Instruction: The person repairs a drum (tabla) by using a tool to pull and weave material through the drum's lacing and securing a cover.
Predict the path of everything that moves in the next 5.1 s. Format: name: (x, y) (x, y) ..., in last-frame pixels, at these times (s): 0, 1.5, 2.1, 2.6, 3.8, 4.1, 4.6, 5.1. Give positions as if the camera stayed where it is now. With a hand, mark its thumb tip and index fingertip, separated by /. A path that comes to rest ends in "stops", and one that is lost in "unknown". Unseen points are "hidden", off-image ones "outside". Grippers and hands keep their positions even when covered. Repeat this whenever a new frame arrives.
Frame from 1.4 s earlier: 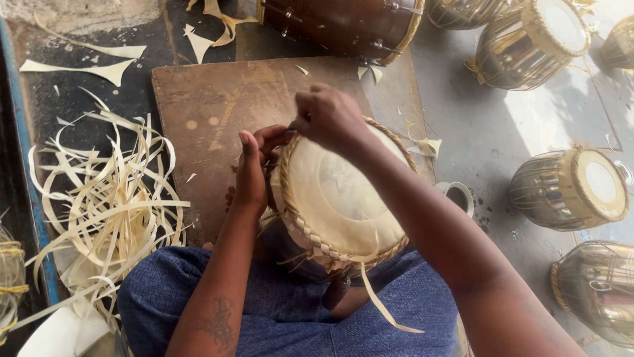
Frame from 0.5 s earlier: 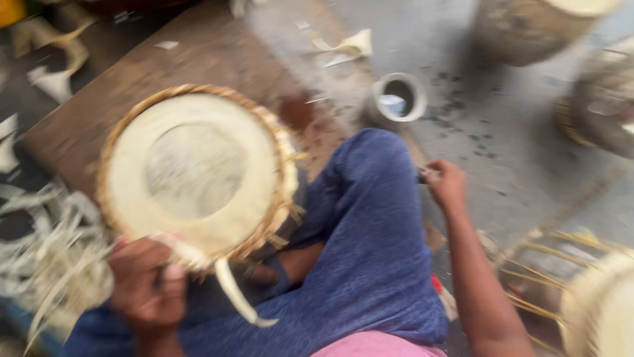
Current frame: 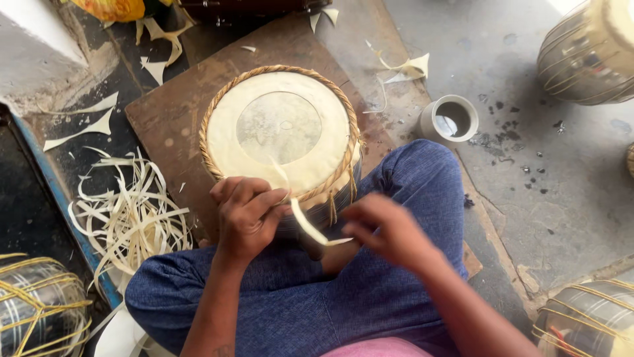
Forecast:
steel tabla drum with cream head and braided rim: (282, 149) (269, 158) (273, 156) (275, 149) stops
cream rawhide lacing strip: (309, 228) (295, 181) (304, 168) (300, 169) (313, 161) stops
left hand: (291, 208)/(285, 194) (275, 206)/(280, 198) (277, 203)/(266, 197) (285, 195)/(275, 191) (289, 187)/(279, 189) (288, 189)/(276, 195) stops
right hand: (354, 229)/(350, 211) (295, 219)/(296, 220) (299, 211)/(291, 190) (306, 211)/(290, 178) (331, 204)/(325, 188) stops

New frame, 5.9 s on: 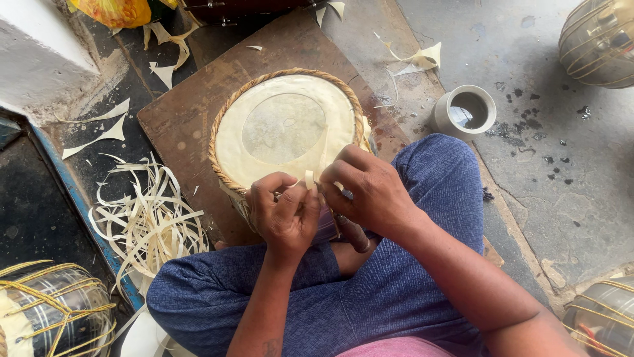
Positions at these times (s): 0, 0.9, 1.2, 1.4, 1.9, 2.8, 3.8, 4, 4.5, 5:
steel tabla drum with cream head and braided rim: (288, 145) (302, 135) (314, 119) (318, 122) (331, 124) (318, 111) (298, 135) (292, 134) (294, 125) (301, 128)
awl with dark wooden handle: (348, 225) (340, 192) (356, 176) (363, 180) (373, 177) (407, 229) (348, 237) (348, 237) (348, 237) (330, 243)
cream rawhide lacing strip: (319, 161) (322, 103) (342, 103) (343, 99) (356, 102) (335, 74) (343, 136) (352, 150) (361, 141) (370, 142)
left hand: (317, 186)/(308, 189) (311, 140)/(306, 135) (327, 138)/(319, 133) (332, 136)/(327, 130) (342, 133)/(336, 128) (318, 104)/(314, 98) (322, 173)/(321, 154) (321, 173)/(320, 159) (324, 179)/(325, 164) (329, 172)/(322, 154)
right hand: (326, 188)/(331, 180) (347, 210)/(323, 185) (353, 205)/(354, 165) (356, 207)/(352, 167) (371, 211)/(371, 166) (411, 245)/(374, 228) (337, 185)/(346, 177) (348, 201)/(357, 192) (353, 177)/(356, 179) (341, 259)/(346, 245)

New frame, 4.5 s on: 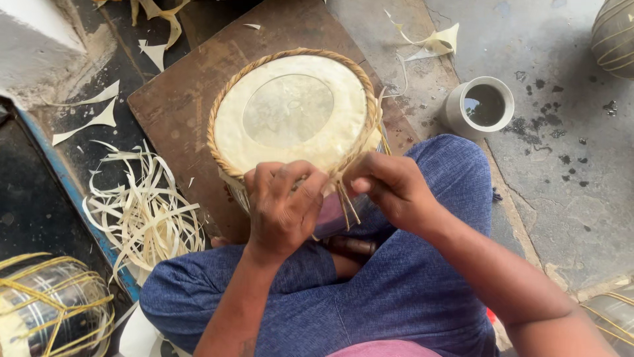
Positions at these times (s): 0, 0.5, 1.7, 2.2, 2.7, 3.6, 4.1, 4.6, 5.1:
steel tabla drum with cream head and braided rim: (295, 131) (302, 133) (272, 156) (271, 155) (258, 151) (255, 157) stops
awl with dark wooden handle: (349, 244) (329, 248) (380, 177) (382, 163) (373, 142) (365, 151) (358, 151) (348, 143) (352, 147)
cream rawhide lacing strip: (365, 149) (374, 150) (311, 116) (312, 119) (306, 124) (310, 114) (310, 112) (308, 105) (303, 102)
left hand: (325, 187)/(327, 173) (330, 179)/(324, 160) (302, 151)/(290, 141) (306, 143)/(291, 132) (296, 139)/(286, 132) (289, 136)/(284, 134) (289, 134)/(284, 134) (285, 131)/(281, 133) (283, 130)/(279, 131)
right hand: (355, 185)/(358, 186) (339, 263)/(345, 250) (398, 206)/(392, 163) (407, 188)/(391, 156) (389, 160)/(375, 132) (380, 164)/(366, 138) (378, 167)/(358, 138) (376, 171)/(348, 134) (369, 155)/(353, 133)

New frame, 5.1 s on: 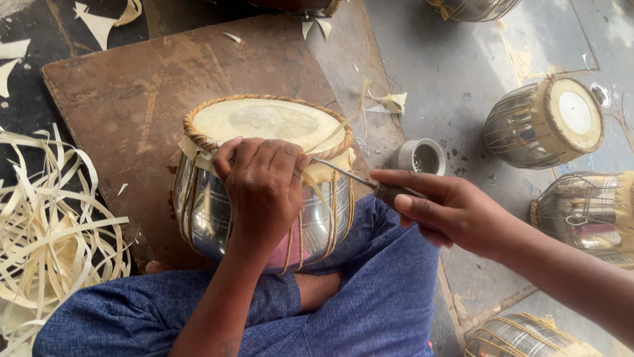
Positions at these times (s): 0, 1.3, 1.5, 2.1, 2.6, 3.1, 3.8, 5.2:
steel tabla drum with cream head and braided rim: (266, 178) (269, 191) (271, 191) (276, 191) (271, 192) (271, 197) (282, 208) (277, 201)
awl with dark wooden handle: (382, 190) (466, 200) (440, 198) (388, 162) (390, 192) (389, 217) (387, 240) (516, 286)
cream rawhide lacing strip: (337, 131) (367, 301) (373, 305) (378, 310) (373, 306) (359, 309) (313, 327) (313, 325)
left hand: (306, 155)/(299, 154) (315, 289)/(313, 270) (314, 292)/(317, 272) (320, 289)/(321, 274) (316, 290)/(316, 271) (315, 294)/(316, 277) (289, 299)/(293, 296) (288, 299)/(285, 296)
right hand: (397, 201)/(374, 173) (560, 162)/(512, 156) (534, 149)/(470, 167) (412, 149)/(405, 128) (444, 189)/(408, 167) (384, 120)/(355, 121) (443, 202)/(412, 196) (533, 276)/(488, 250)

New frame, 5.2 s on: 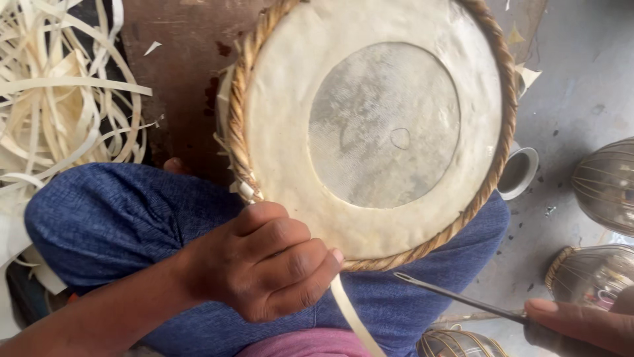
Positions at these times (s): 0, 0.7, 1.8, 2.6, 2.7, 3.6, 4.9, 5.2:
steel tabla drum with cream head and braided rim: (369, 129) (372, 119) (364, 120) (351, 113) (345, 108) (342, 103) (317, 83) (315, 82)
awl with dark wooden handle: (530, 325) (497, 304) (497, 296) (507, 291) (509, 290) (464, 187) (406, 179) (401, 192)
cream rawhide lacing strip: (355, 319) (367, 327) (370, 337) (381, 324) (379, 321) outside outside outside
left hand: (327, 263)/(329, 263) (326, 258)/(324, 276) (334, 260)/(332, 263) (336, 250)/(335, 252) (334, 253)/(333, 255) (405, 30)/(370, 4) (405, 83)/outside (358, 91)/outside
right hand: (557, 328)/(524, 278) (544, 338)/(499, 275) (542, 334)/(490, 264) (558, 329)/(500, 260) (574, 332)/(512, 263) (454, 227)/(497, 173) (397, 218)/(427, 167) (395, 231)/(426, 183)

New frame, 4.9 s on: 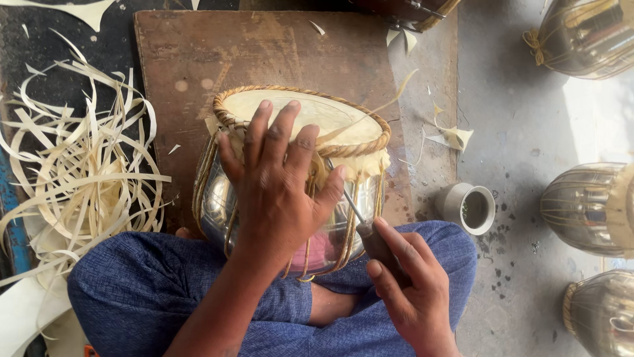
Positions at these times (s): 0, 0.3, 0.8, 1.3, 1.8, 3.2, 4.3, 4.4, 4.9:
steel tabla drum with cream head and braided rim: (294, 178) (292, 178) (290, 177) (275, 178) (269, 182) (275, 181) (273, 175) (269, 174) (267, 174)
awl with dark wooden handle: (369, 233) (366, 243) (366, 237) (362, 234) (362, 230) (376, 248) (416, 219) (412, 219) (413, 205)
left hand: (343, 171)/(312, 133) (317, 179)/(313, 130) (360, 196)/(307, 146) (343, 191)/(308, 158) (333, 183)/(300, 156) (366, 215)/(317, 162) (368, 204)/(316, 171) (367, 201)/(316, 172) (365, 196)/(312, 172)
right hand: (369, 264)/(380, 222) (369, 274)/(381, 232) (368, 270)/(380, 228) (355, 257)/(371, 226) (356, 249)/(374, 226) (379, 271)/(386, 241) (430, 236)/(410, 199) (427, 231)/(406, 197) (434, 217)/(413, 185)

